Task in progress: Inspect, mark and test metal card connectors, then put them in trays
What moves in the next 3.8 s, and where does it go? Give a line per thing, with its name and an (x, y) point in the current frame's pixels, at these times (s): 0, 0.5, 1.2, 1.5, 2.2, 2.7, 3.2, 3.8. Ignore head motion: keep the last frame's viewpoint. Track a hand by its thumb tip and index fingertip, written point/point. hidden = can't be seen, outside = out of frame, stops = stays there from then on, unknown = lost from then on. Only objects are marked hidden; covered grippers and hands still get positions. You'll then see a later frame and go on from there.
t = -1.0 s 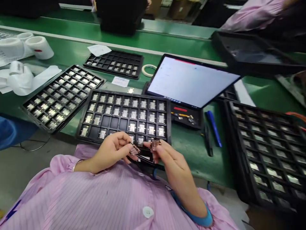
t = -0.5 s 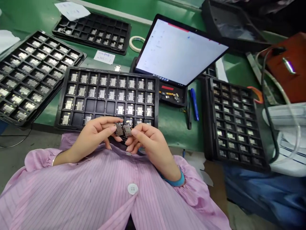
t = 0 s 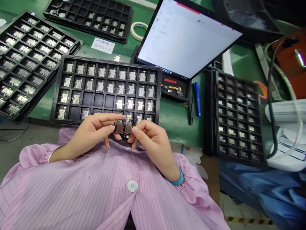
metal card connector: (120, 127) (119, 127) (118, 129) (115, 128) (95, 123) (92, 122) (69, 112) (74, 112)
metal card connector: (128, 128) (128, 128) (127, 130) (124, 130) (104, 123) (101, 123) (97, 108) (99, 115)
left hand: (117, 127)/(125, 118) (116, 127)/(125, 117) (115, 127)/(124, 119) (111, 126)/(120, 119) (92, 122)/(100, 114) (90, 122)/(97, 115) (67, 110)/(74, 103) (62, 109)/(59, 100)
right hand: (132, 127)/(135, 136) (131, 129)/(135, 137) (130, 130)/(134, 140) (128, 129)/(131, 140) (109, 122)/(113, 133) (105, 121)/(110, 132) (101, 109)/(104, 119) (127, 92)/(132, 103)

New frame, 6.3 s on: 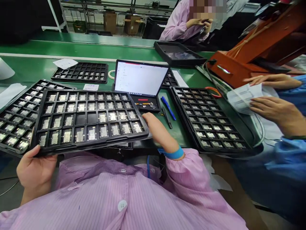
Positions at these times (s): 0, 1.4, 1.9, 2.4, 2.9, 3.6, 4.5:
black compartment tray: (91, 118) (105, 120) stops
metal card connector: hidden (123, 132) (98, 127) (97, 125) stops
metal card connector: (102, 118) (102, 118) (102, 118) (102, 118) (114, 123) (121, 124) (120, 124)
metal card connector: (113, 116) (113, 116) (113, 116) (113, 116) (123, 125) (128, 126) (127, 126)
left hand: (42, 143)/(45, 133) (62, 138)/(54, 134) (99, 127)/(97, 125) (109, 128)/(107, 123) (114, 129)/(114, 127) (119, 126)/(119, 124) (118, 129)/(119, 126)
right hand: (143, 124)/(140, 123) (126, 129)/(130, 135) (121, 128)/(122, 132) (128, 125)/(125, 125) (126, 126)/(124, 121) (132, 125)/(135, 112) (131, 125)/(135, 111)

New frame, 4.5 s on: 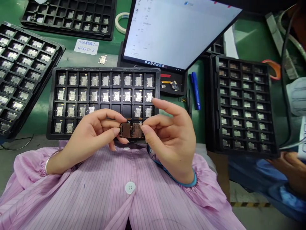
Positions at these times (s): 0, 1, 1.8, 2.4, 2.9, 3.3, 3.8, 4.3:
metal card connector: (126, 130) (119, 125) (105, 110) hidden hidden hidden hidden hidden
metal card connector: (137, 130) (131, 128) (149, 112) (150, 115) (150, 116) (153, 131) stops
metal card connector: (138, 112) (138, 112) (138, 112) (139, 114) (139, 119) (141, 128) stops
left hand: (122, 128)/(124, 122) (113, 121)/(115, 115) (104, 112)/(110, 106) (138, 117)/(137, 112) (140, 118)/(133, 114) (138, 127)/(135, 120) stops
right hand: (143, 124)/(154, 102) (138, 122)/(144, 102) (154, 113)/(154, 110) (154, 119)/(151, 113) (154, 118)/(151, 116) (157, 125)/(158, 116) (161, 126)/(165, 104) (161, 126)/(167, 105)

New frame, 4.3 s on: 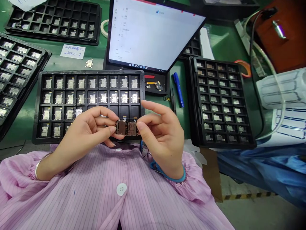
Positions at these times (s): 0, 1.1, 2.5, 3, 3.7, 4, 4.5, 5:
metal card connector: (132, 128) (133, 113) stops
metal card connector: (121, 127) (125, 114) stops
metal card connector: (124, 98) (124, 98) (127, 125) (126, 124) (127, 124) (127, 123) (121, 112) (124, 98)
metal card connector: (135, 98) (135, 97) (138, 125) (137, 124) (138, 124) (139, 123) (142, 112) (136, 96)
left hand: (119, 126)/(117, 120) (125, 107)/(123, 101) (127, 122)/(124, 117) (126, 121)/(123, 117) (127, 120)/(124, 117) (128, 120)/(125, 116) (125, 109)/(120, 107) (118, 90)/(119, 88)
right hand: (140, 122)/(143, 103) (138, 100)/(135, 97) (141, 117)/(147, 97) (140, 115)/(145, 96) (141, 116)/(145, 96) (142, 116)/(146, 96) (147, 106)/(151, 89) (138, 93)/(138, 82)

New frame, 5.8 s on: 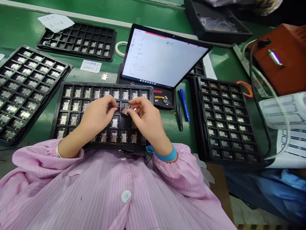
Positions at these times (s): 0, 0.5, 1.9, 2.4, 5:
metal card connector: (115, 109) (122, 125) (120, 126) (110, 106) hidden
metal card connector: (125, 111) (130, 127) (130, 126) (128, 107) hidden
left hand: (115, 109)/(115, 108) (120, 121)/(117, 118) (118, 122)/(117, 118) (108, 105)/(110, 101) unknown
right hand: (130, 111)/(129, 106) (135, 123)/(136, 106) (134, 122)/(135, 105) (133, 106)/(131, 94) unknown

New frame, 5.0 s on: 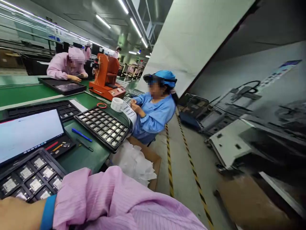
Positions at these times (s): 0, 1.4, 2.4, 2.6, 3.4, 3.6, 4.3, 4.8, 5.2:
metal card connector: hidden (7, 222) (19, 228) (19, 228) (17, 229) outside outside outside outside
metal card connector: hidden (34, 197) (35, 211) (37, 210) (36, 212) (34, 215) (33, 218) (19, 214) outside

